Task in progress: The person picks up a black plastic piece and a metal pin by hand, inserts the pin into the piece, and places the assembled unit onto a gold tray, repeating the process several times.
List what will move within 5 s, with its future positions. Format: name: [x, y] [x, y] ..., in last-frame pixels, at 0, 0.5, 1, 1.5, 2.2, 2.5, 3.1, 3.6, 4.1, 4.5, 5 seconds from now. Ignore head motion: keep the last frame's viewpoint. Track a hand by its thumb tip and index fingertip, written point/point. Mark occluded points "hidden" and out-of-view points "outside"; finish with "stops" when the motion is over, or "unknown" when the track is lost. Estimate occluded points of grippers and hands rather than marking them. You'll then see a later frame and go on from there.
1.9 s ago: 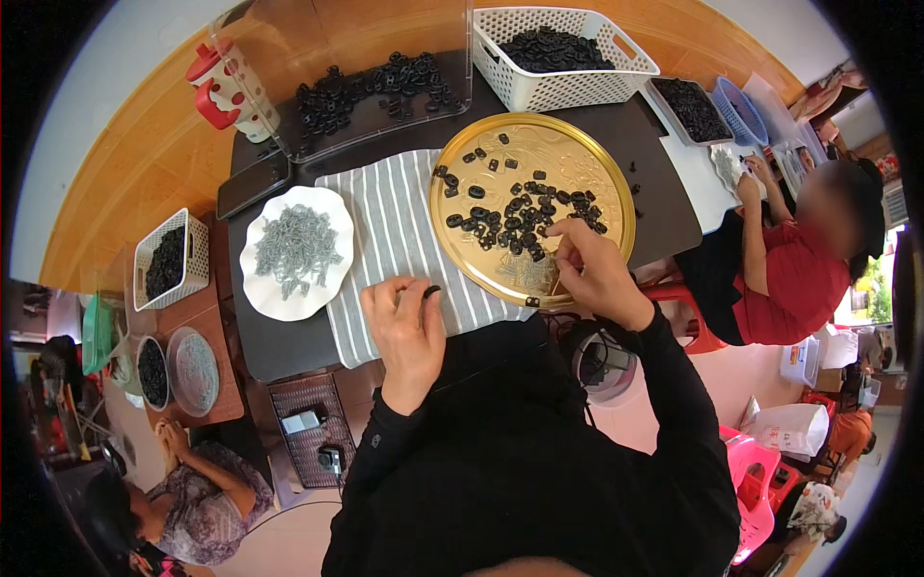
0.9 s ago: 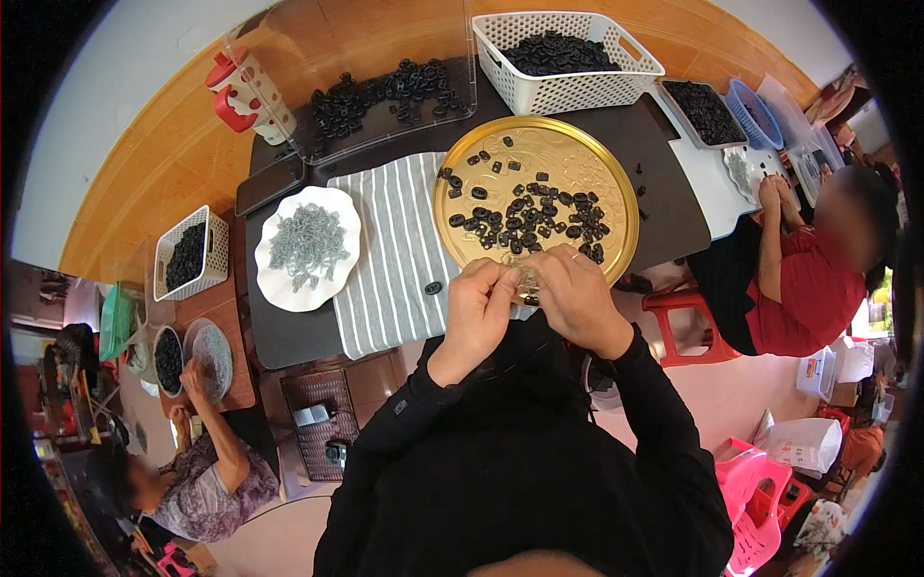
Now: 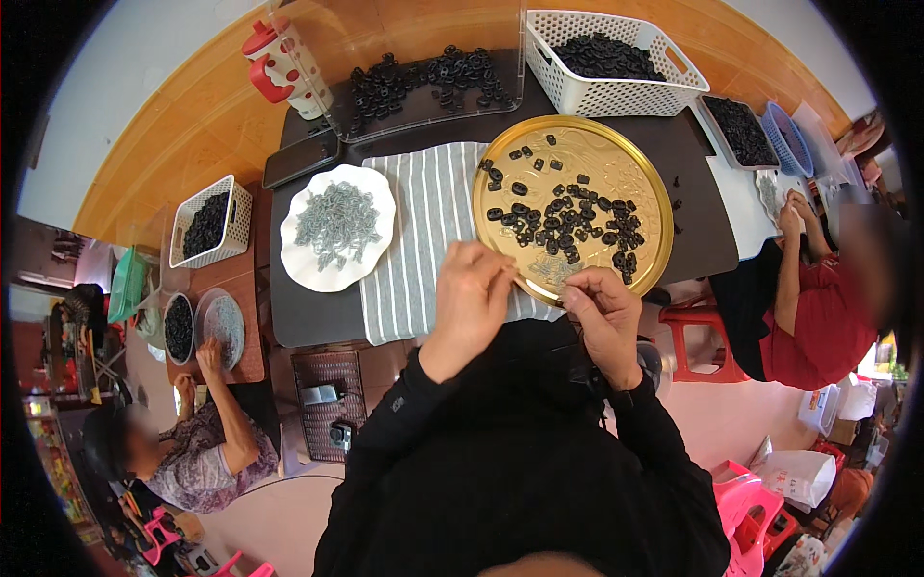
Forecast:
small black insert with metal pin: hidden hidden hidden hidden [500, 311] [497, 312] [494, 320] [460, 326] [452, 318] [455, 318] [447, 319]
left hand: [507, 270]/[510, 260] [508, 256]/[517, 243] [509, 253]/[510, 247] [523, 286]/[532, 266] [493, 308]/[498, 285] [490, 310]/[495, 290] [488, 315]/[495, 300] [455, 329]/[463, 315] [446, 318]/[445, 295] [448, 321]/[447, 294] [441, 322]/[440, 297]
right hand: [567, 293]/[566, 285] [567, 291]/[569, 281] [564, 295]/[566, 287] [560, 295]/[564, 283] [517, 304]/[516, 299] [517, 304]/[516, 299] [504, 310]/[503, 307] [483, 308]/[478, 296] [483, 298]/[477, 287] [482, 295]/[473, 284] [494, 298]/[489, 290]

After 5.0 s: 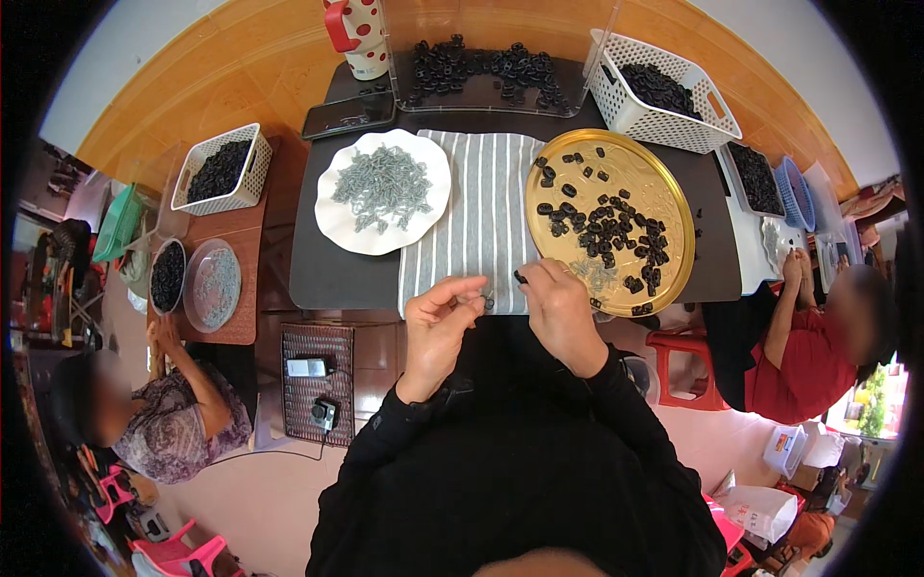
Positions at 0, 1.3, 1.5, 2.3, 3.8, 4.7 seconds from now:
black oval plastic shell: [520, 277] [521, 286] [518, 288] [510, 290] [515, 295] [514, 299]
small black insert with metal pin: [488, 301] [509, 306] [509, 307] [506, 304] hidden hidden
left hand: [480, 304]/[485, 279] [503, 309]/[509, 281] [503, 309]/[511, 279] [498, 303]/[505, 278] [504, 306]/[508, 281] [506, 309]/[508, 287]
right hand: [533, 289]/[530, 280] [532, 281]/[530, 282] [529, 283]/[527, 283] [520, 291]/[518, 291] [514, 311]/[520, 282] [518, 310]/[520, 285]

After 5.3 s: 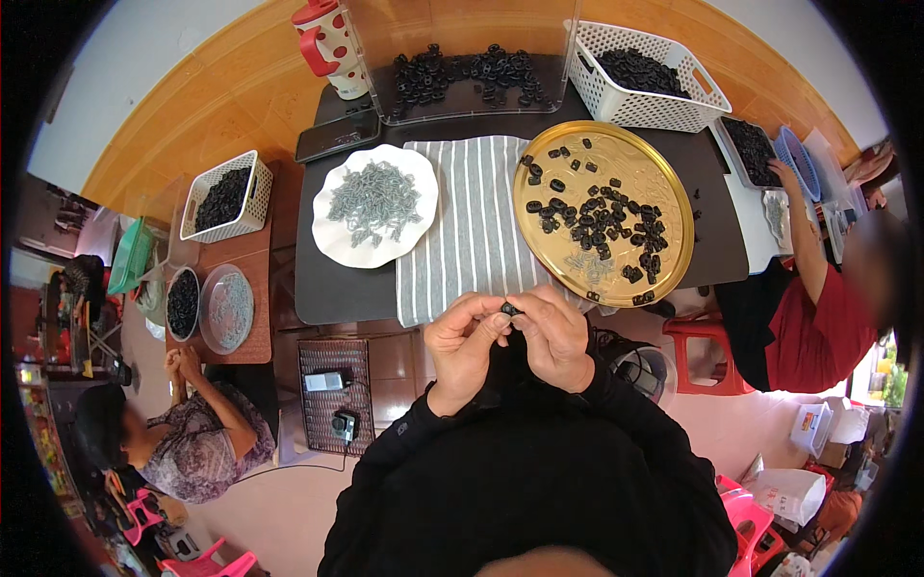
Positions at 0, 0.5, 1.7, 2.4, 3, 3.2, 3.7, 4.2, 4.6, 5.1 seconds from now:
black oval plastic shell: hidden hidden [547, 258] [500, 276] stops
small black insert with metal pin: hidden hidden hidden hidden hidden hidden hidden [547, 317] [529, 312] [518, 302]
left hand: [503, 316]/[503, 299] [504, 310]/[506, 286] [522, 299]/[525, 279] [494, 279]/[498, 267] [490, 285]/[489, 269] [495, 289]/[493, 273] [517, 301]/[516, 283] [537, 320]/[549, 305] [521, 309]/[530, 294] [510, 300]/[516, 283]
right hand: [519, 313]/[514, 293] [670, 111]/[659, 101] [555, 257]/[550, 250] [594, 240]/[592, 235] [556, 229]/[552, 216] [563, 225]/[556, 215] [564, 239]/[565, 235] [568, 308]/[571, 303] [571, 248]/[569, 240] [569, 247]/[570, 240]

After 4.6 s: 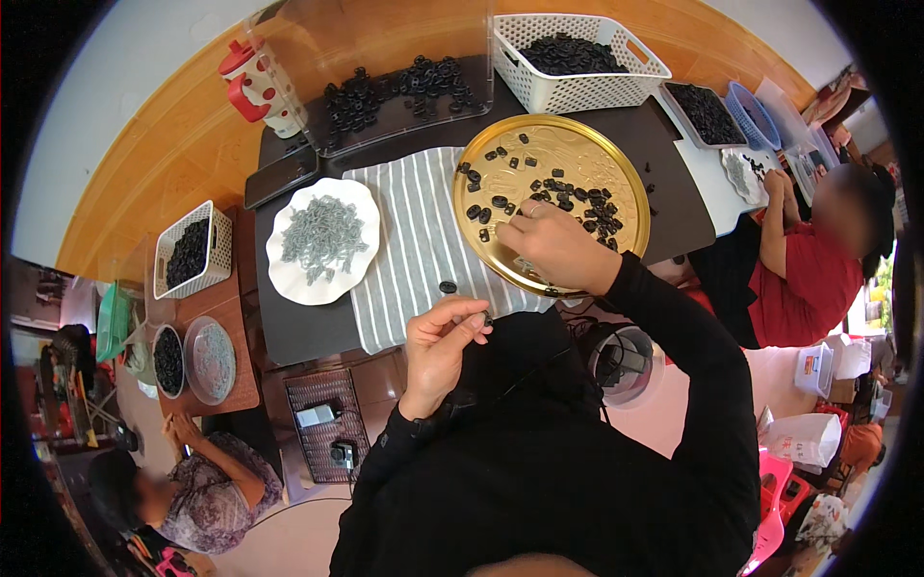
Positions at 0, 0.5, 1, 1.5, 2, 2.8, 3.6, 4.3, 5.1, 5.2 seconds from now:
black oval plastic shell: [448, 287] [448, 287] [448, 287] [448, 287] [448, 287] [448, 287] [448, 287] [451, 289] [465, 300] [466, 299]
small black insert with metal pin: [488, 319] [475, 312] [482, 312] [485, 320] [485, 322] [480, 322] [456, 321] [438, 318] [466, 326] [467, 326]
left hand: [480, 317]/[486, 301] [467, 310]/[469, 292] [472, 310]/[475, 293] [477, 319]/[480, 302] [480, 323]/[481, 308] [474, 319]/[476, 306] [448, 325]/[447, 314] [430, 324]/[423, 296] [456, 329]/[453, 298] [459, 328]/[456, 298]
right hand: [523, 247]/[519, 239] [521, 246]/[521, 239] [503, 317]/[497, 314] [499, 319]/[488, 299] [498, 322]/[484, 307] [489, 317]/[476, 306] [475, 307]/[466, 288] [473, 297]/[462, 288] stops

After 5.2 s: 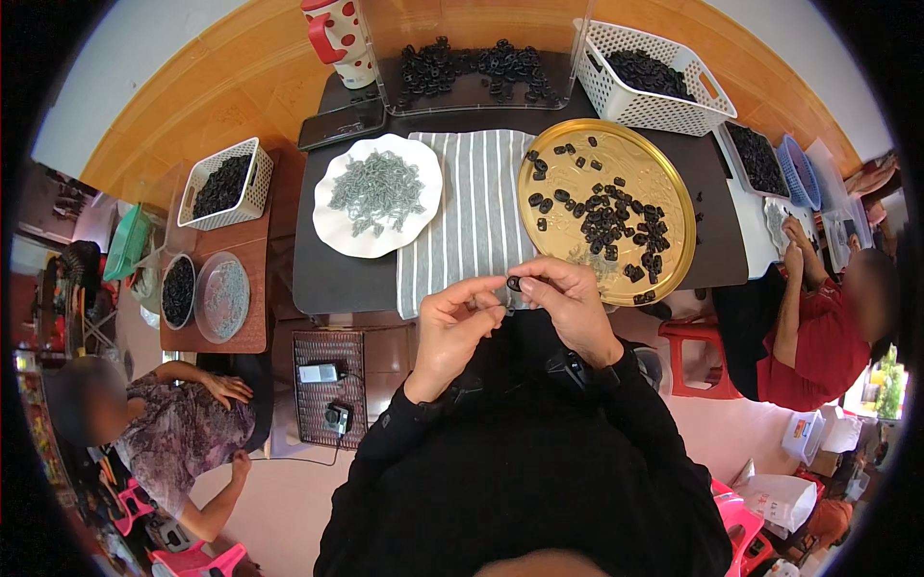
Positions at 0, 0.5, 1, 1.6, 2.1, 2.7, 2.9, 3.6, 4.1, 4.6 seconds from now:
black oval plastic shell: [514, 283] [510, 290] [509, 289] [508, 292] [511, 291] [516, 298] [517, 301] [530, 301] hidden hidden
left hand: [500, 310]/[503, 280] [500, 310]/[503, 280] [500, 309]/[502, 280] [502, 303]/[503, 278] [503, 304]/[503, 278] [508, 310]/[509, 287] [510, 311]/[513, 292] [519, 314]/[522, 289] [503, 304]/[505, 277] [502, 305]/[504, 283]
right hand: [524, 284]/[512, 273] [522, 288]/[516, 282] [521, 289]/[515, 283] [519, 292]/[515, 287] [514, 309]/[512, 286] [518, 310]/[521, 289] [520, 311]/[524, 293] [541, 309]/[541, 295] [599, 171]/[590, 159] [554, 222]/[549, 210]

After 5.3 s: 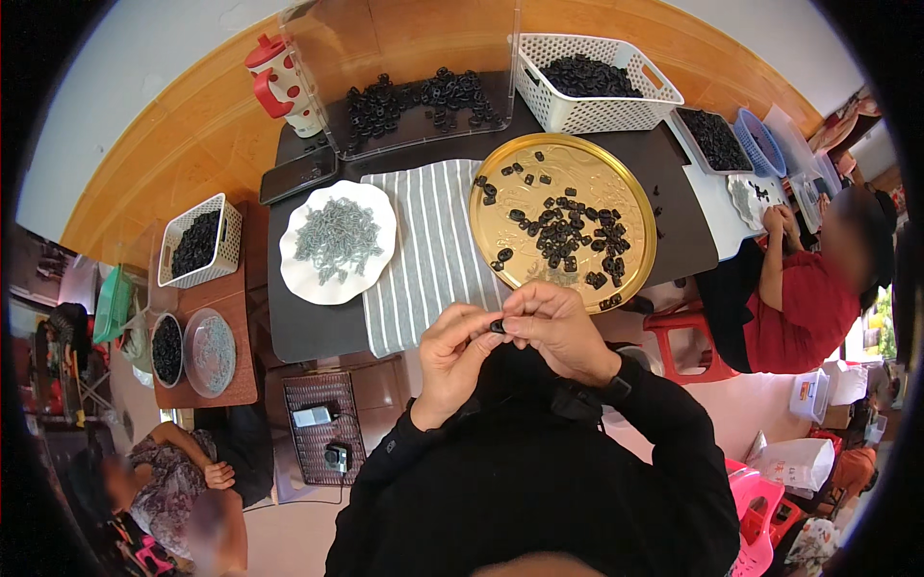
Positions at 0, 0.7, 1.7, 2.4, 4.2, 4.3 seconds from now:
black oval plastic shell: [498, 326] [455, 302] stops
left hand: [498, 335]/[500, 313] [452, 315]/[451, 299] [484, 334]/[486, 322] [509, 323]/[515, 308] [510, 322]/[508, 298] [510, 323]/[508, 297]
right hand: [510, 322]/[505, 311] [522, 298]/[515, 275] [550, 299]/[546, 288] [521, 327]/[525, 322] [533, 310]/[531, 306] [530, 313]/[528, 309]

